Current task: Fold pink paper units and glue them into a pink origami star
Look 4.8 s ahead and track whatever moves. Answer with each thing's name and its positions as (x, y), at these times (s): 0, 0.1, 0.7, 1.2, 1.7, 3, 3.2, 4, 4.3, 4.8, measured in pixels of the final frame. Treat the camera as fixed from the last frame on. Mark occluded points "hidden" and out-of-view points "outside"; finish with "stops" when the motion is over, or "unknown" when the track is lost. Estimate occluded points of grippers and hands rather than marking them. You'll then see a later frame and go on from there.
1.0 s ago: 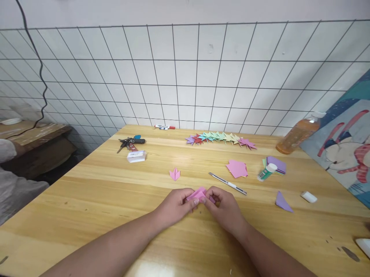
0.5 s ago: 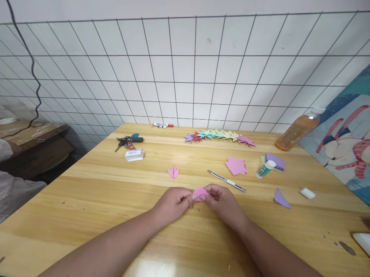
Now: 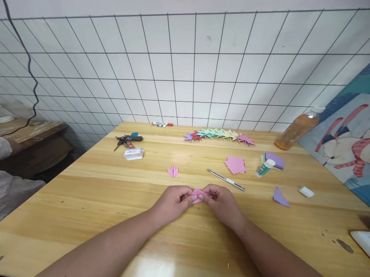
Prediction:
pink folded paper triangle: (197, 195) (197, 196) (197, 195) (197, 196) (197, 195) (200, 190) (199, 189) (198, 192) (202, 189) (202, 190)

